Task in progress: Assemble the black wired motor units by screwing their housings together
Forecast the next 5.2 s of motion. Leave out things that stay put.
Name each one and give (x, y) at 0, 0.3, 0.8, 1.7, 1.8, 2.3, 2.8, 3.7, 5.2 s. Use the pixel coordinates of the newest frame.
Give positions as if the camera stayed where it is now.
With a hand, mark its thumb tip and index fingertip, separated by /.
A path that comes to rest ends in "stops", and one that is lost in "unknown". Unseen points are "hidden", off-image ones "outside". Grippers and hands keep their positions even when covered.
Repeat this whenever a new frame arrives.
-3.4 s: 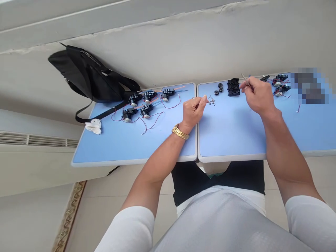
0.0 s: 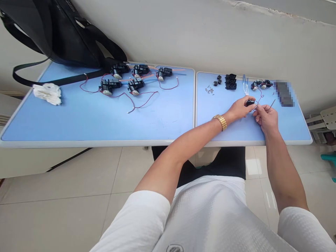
small screwdriver with clear and red handle: (270, 108) (271, 107) (272, 105) (242, 73) (245, 71) (236, 86) hidden hidden hidden
black motor unit with red wire: (250, 103) (250, 105) (239, 98) (213, 104) (211, 105) (207, 104) (206, 103) (206, 102) (207, 100)
black plastic housing cover: (231, 87) (231, 87) (231, 87) (231, 87) (231, 87) (230, 88) (215, 91) (210, 99) (210, 102)
left hand: (255, 105)/(256, 101) (253, 109)/(257, 103) (240, 102)/(243, 92) (215, 112)/(215, 108) (213, 112)/(214, 108) (213, 110)/(207, 108) (211, 108)/(206, 106) (210, 108)/(204, 107) (211, 108)/(208, 106)
right hand: (256, 103)/(257, 109) (256, 104)/(257, 108) (260, 103)/(258, 104) (231, 76)/(233, 81) (235, 73)/(237, 79) (231, 91)/(234, 88) (218, 94)/(221, 90) (212, 101)/(214, 99) (213, 104)/(214, 102)

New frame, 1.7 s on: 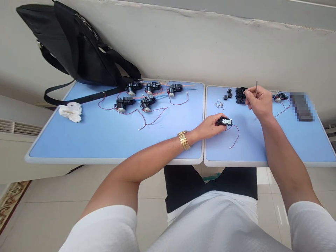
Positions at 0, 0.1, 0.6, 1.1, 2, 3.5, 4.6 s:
small screwdriver with clear and red handle: (257, 89) (260, 86) (248, 99) hidden hidden hidden (247, 104)
black motor unit with red wire: (225, 122) (223, 123) (218, 123) (217, 121) (218, 121) (219, 120) (221, 126)
black plastic housing cover: (240, 101) (240, 101) (242, 100) (228, 108) (222, 117) (223, 119) (224, 125)
left hand: (226, 129)/(227, 124) (225, 129)/(225, 125) (224, 128)/(219, 125) (222, 125)/(217, 123) (222, 126)/(215, 124) (223, 127)/(219, 123) (228, 132)/(225, 128)
right hand: (244, 91)/(247, 96) (248, 88)/(250, 94) (242, 104)/(246, 100) (230, 112)/(233, 107) (225, 120)/(226, 116) (226, 123)/(226, 120) (237, 110)/(235, 109)

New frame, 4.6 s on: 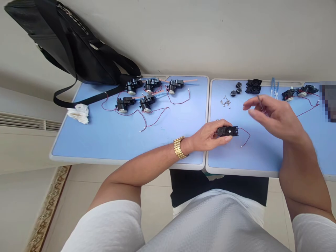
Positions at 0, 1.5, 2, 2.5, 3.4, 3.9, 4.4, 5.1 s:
small screwdriver with clear and red handle: (261, 105) (249, 105) (249, 105) (251, 107) (256, 108) (255, 110) stops
tiny silver screw: hidden (230, 107) (231, 108) (227, 113) (232, 119) (231, 119) (231, 118) (224, 118)
left hand: (234, 140)/(231, 133) (234, 134)/(231, 128) (234, 135)/(231, 130) (232, 133)/(231, 124) (232, 136)/(232, 124) stops
right hand: (247, 112)/(244, 111) (252, 105)/(252, 105) (251, 105)/(251, 106) (252, 103)/(257, 108) (255, 103)/(261, 105) (258, 104)/(257, 108) (257, 105)/(255, 109) (260, 107)/(257, 111)

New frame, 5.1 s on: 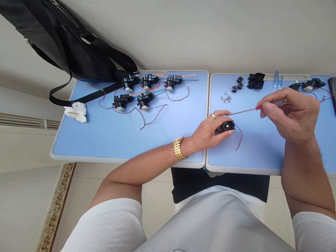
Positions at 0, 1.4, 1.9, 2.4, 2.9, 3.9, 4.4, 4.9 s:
small screwdriver with clear and red handle: (257, 109) (252, 119) stops
tiny silver screw: (224, 115) (234, 122) hidden hidden hidden hidden hidden hidden
right hand: (262, 104)/(260, 108) (256, 117)/(253, 125) (253, 118)/(251, 126) (252, 118)/(250, 126) (248, 117)/(254, 122) (247, 118)/(256, 121) (246, 116)/(258, 120) (247, 115)/(256, 120)

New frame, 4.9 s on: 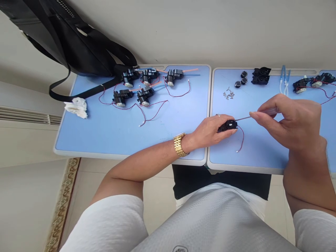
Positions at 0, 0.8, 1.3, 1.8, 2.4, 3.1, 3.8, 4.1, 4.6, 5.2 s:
right hand: (252, 112)/(261, 117) (251, 112)/(261, 116) (250, 110)/(263, 117) (252, 111)/(260, 117) (255, 110)/(257, 117) (251, 112)/(261, 118) (247, 114)/(264, 119) (258, 111)/(249, 111) (251, 113)/(253, 110) (253, 112)/(253, 112)

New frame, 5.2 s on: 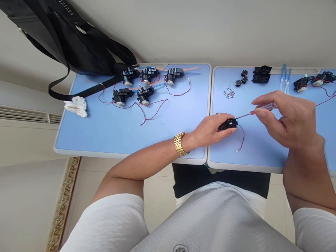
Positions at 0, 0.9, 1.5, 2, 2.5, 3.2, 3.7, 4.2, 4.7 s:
small screwdriver with clear and red handle: (254, 112) (254, 114) (254, 115) (254, 115) (254, 114) (254, 114) (254, 116) (267, 85) (252, 87)
right hand: (254, 110)/(253, 111) (254, 112)/(257, 115) (252, 113)/(257, 116) (254, 113)/(254, 116) (255, 111)/(251, 111) (254, 114)/(253, 111) (248, 114)/(263, 118) (272, 85)/(265, 82) (255, 90)/(252, 85)

